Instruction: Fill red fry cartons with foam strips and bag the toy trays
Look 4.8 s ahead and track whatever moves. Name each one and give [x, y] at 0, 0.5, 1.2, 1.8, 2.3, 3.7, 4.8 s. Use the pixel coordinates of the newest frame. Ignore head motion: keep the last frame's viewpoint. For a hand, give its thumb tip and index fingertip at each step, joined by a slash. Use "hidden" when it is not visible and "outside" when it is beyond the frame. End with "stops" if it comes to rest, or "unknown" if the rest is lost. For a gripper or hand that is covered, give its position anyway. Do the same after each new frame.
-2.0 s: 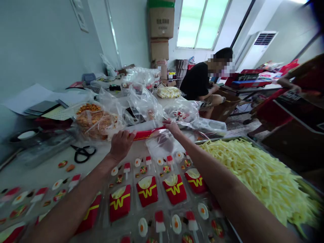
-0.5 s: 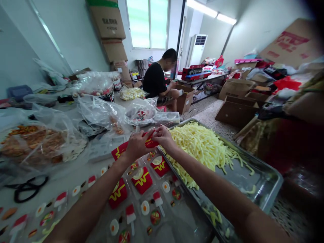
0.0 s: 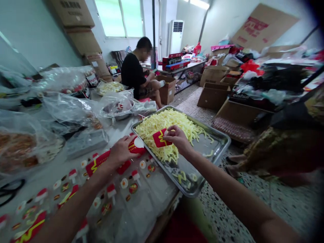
stack of nested red fry cartons: [112, 157] [130, 152] stops
red fry carton: [162, 138] [177, 148] [161, 161] [185, 170] [182, 180] [162, 163] [173, 164]
left hand: [139, 153]/[137, 135] [176, 153]/[174, 131] [167, 167]/[162, 146] [181, 174]/[185, 160] [185, 187]/[186, 161] [167, 169]/[161, 146] [175, 169]/[172, 148]
right hand: [163, 137]/[169, 131] [180, 148]/[179, 142] [190, 155]/[184, 158] [191, 168]/[188, 169] [186, 177]/[186, 183] [203, 159]/[202, 160] [197, 158]/[193, 151]

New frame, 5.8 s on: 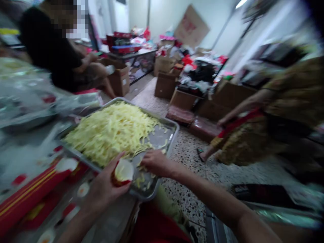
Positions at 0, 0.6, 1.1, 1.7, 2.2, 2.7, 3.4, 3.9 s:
red fry carton: [122, 173] [131, 166] [141, 159] [134, 161] [102, 161] [89, 175] [122, 174] [104, 206]
left hand: [128, 179]/[124, 154] [137, 165]/[129, 148] [146, 164]/[136, 145] [142, 166]/[129, 146] [116, 162]/[97, 144] [104, 176]/[84, 157] [128, 180]/[118, 157] [113, 200]/[97, 181]
right hand: [147, 167]/[145, 168] [144, 159]/[143, 152] [145, 155]/[141, 155] [138, 157]/[135, 158] [141, 148]/[139, 149] [151, 156]/[150, 157] [145, 159]/[144, 161] [105, 203]/[100, 210]

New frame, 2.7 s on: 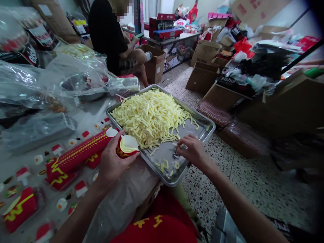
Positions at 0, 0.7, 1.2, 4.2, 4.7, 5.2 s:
red fry carton: [127, 146] [151, 154] [136, 175] hidden hidden hidden
left hand: [138, 152]/[125, 131] [155, 161]/[150, 139] [142, 173]/[133, 153] outside unknown
right hand: [178, 147]/[177, 147] [171, 148]/[170, 150] [137, 173]/[133, 177] [102, 138]/[108, 139] unknown

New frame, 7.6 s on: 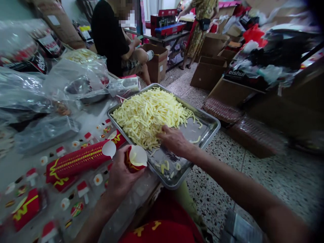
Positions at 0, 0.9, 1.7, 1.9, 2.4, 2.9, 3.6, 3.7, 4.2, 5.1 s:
red fry carton: [136, 159] [151, 156] [150, 158] [155, 157] [170, 151] [162, 162] [146, 153] [140, 154] [135, 153] [145, 159]
left hand: [142, 165]/[131, 147] [154, 163]/[148, 142] [155, 166]/[148, 146] [159, 165]/[153, 145] [171, 158]/[168, 142] [163, 166]/[161, 151] [153, 159]/[141, 141] [150, 158]/[138, 142] [142, 159]/[129, 142] [153, 166]/[144, 147]
right hand: [166, 141]/[162, 139] [187, 142]/[184, 142] [183, 156]/[186, 160] [182, 155]/[185, 158] [174, 148]/[174, 149] [167, 162]/[169, 164] [178, 146]/[171, 143] [182, 143]/[177, 138] [174, 143]/[170, 145] [166, 149]/[165, 147]

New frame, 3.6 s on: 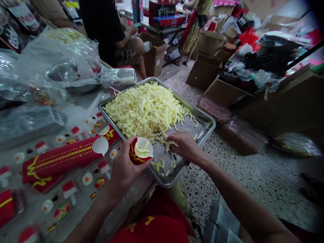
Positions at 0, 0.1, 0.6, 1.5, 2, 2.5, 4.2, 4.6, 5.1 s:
stack of nested red fry cartons: [64, 158] [64, 158] [64, 158] [64, 158] [64, 158] [64, 158] [64, 158] [54, 162] [59, 160]
red fry carton: [141, 151] [135, 151] [129, 150] [140, 156] [75, 203] hidden hidden hidden hidden
left hand: [148, 156]/[136, 137] [145, 156]/[132, 138] [137, 156]/[123, 138] [148, 163]/[139, 144] [100, 197]/[73, 187] unknown
right hand: [174, 142]/[167, 140] [178, 140]/[173, 135] [170, 140]/[166, 142] [163, 146]/[161, 144] [72, 212]/[75, 220] unknown

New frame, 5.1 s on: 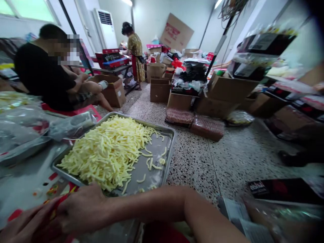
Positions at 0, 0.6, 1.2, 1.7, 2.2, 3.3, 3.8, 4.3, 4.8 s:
red fry carton: hidden [101, 211] [105, 208] [135, 182] [142, 185] [88, 215] [100, 204] [109, 198] [95, 204]

